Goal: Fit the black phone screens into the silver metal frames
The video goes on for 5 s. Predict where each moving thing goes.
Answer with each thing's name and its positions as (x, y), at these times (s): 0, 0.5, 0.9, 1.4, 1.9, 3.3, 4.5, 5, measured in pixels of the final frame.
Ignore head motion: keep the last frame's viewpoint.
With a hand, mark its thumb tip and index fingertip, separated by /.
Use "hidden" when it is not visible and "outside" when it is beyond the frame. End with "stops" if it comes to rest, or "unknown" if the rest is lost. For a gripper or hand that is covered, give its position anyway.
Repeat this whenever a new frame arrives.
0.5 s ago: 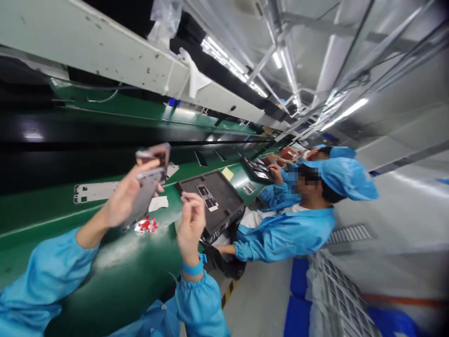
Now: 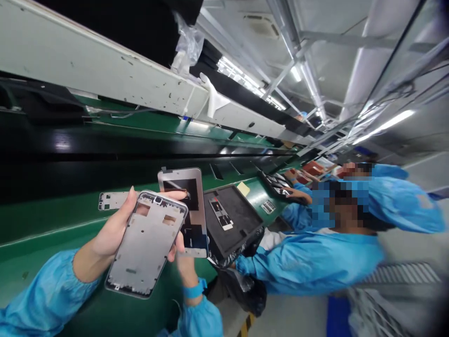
silver metal phone frame: (146, 245) (160, 249) (154, 216) (161, 221) (163, 222) (170, 253) (158, 210) (212, 164)
black phone screen: (185, 212) (189, 230) (192, 242) (180, 233) (173, 221) (170, 253) (158, 210) (212, 164)
left hand: (137, 183)/(186, 192) (146, 193)/(190, 199) (131, 172)/(156, 162) (150, 189)/(163, 177) (162, 199)/(166, 183) (178, 209)/(195, 221) (120, 166)/(154, 172) (196, 140)/(204, 142)

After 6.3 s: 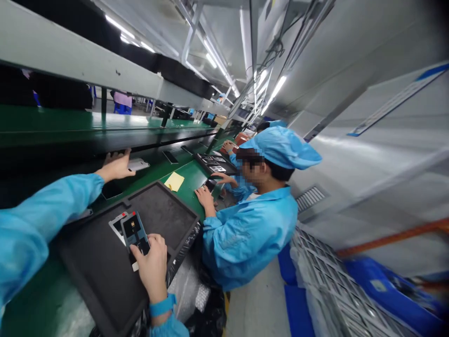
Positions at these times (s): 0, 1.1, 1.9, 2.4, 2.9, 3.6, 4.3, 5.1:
silver metal phone frame: (137, 165) outside outside outside hidden outside hidden hidden
black phone screen: (136, 239) outside hidden hidden hidden hidden hidden hidden

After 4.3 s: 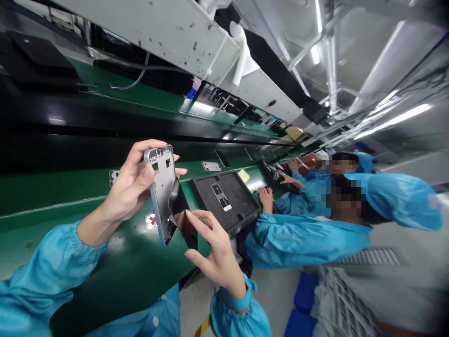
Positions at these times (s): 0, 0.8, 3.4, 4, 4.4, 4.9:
silver metal phone frame: (163, 193) (168, 200) hidden (210, 155) stops
black phone screen: (184, 215) (173, 195) hidden (210, 155) stops
silver metal phone frame: (210, 166) (210, 166) (210, 166) (265, 154) (220, 157) (181, 242)
black phone screen: (221, 197) (221, 197) (227, 189) (236, 193) (261, 198) (219, 200)
left hand: (159, 164)/(164, 148) (183, 184)/(177, 165) unknown
right hand: (181, 251)/(184, 211) (164, 228)/(173, 188) (222, 199)/(234, 191) (235, 197)/(237, 203) (266, 203)/(248, 206) (230, 210)/(221, 191)

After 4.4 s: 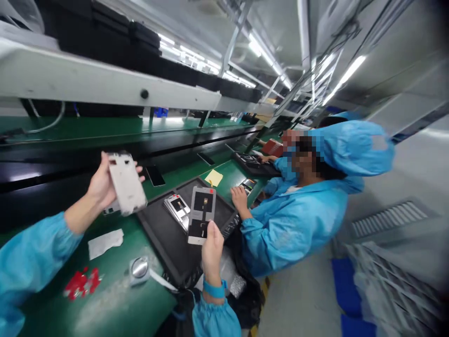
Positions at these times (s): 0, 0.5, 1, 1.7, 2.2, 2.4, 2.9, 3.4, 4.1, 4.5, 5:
silver metal phone frame: (127, 183) (98, 289) (111, 250) (54, 305) (70, 266) (77, 255) (70, 256) (58, 260) (50, 271) (57, 294) outside
black phone screen: (202, 215) (69, 260) (26, 266) (10, 258) (46, 278) (57, 284) (48, 300) (56, 296) (22, 266) (11, 316) outside
left hand: (110, 150)/(134, 155) outside/(62, 263) outside outside outside outside outside outside outside outside outside
right hand: (210, 221)/(199, 227) (32, 305)/(73, 250) outside/(4, 283) unknown

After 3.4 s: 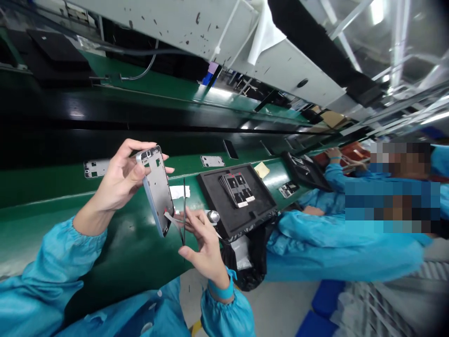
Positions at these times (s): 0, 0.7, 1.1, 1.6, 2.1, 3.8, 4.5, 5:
silver metal phone frame: (157, 190) (156, 196) (161, 213) (166, 235) (153, 199) (222, 147) stops
black phone screen: (184, 211) (163, 186) (161, 213) (166, 235) (153, 199) (222, 147) stops
silver metal phone frame: (212, 161) (212, 161) (212, 161) (212, 161) (212, 161) (212, 161) (275, 148) (252, 194)
black phone screen: (243, 187) (243, 187) (243, 187) (243, 187) (243, 187) (242, 182) (244, 185) (251, 183)
left hand: (151, 165)/(155, 151) (163, 181)/(168, 162) (162, 164)/(188, 177) (178, 184)/(199, 189) (122, 146)/(158, 152) unknown
right hand: (177, 249)/(182, 205) (149, 225)/(163, 185) (198, 200)/(179, 181) (203, 199)/(175, 210) (179, 222)/(160, 240) (247, 189)/(252, 185) (259, 188)/(254, 193) (272, 201)/(259, 196)

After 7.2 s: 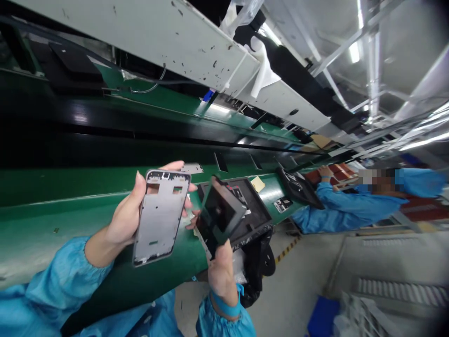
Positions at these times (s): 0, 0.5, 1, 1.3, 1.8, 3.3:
silver metal phone frame: (161, 217) (152, 197) (159, 197) (171, 208) (168, 204) (150, 200)
black phone screen: (220, 217) (185, 225) (185, 224) (185, 207) (173, 200) (154, 202)
left hand: (145, 167)/(182, 164) (130, 151)/(150, 149) (144, 163)/(157, 155) (171, 187)/(172, 170) (176, 187)/(177, 169) (156, 158)/(158, 154)
right hand: (216, 245)/(201, 215) (182, 261)/(187, 216) (183, 258)/(185, 216) (175, 245)/(185, 199) (156, 231)/(169, 190) (172, 237)/(163, 256)

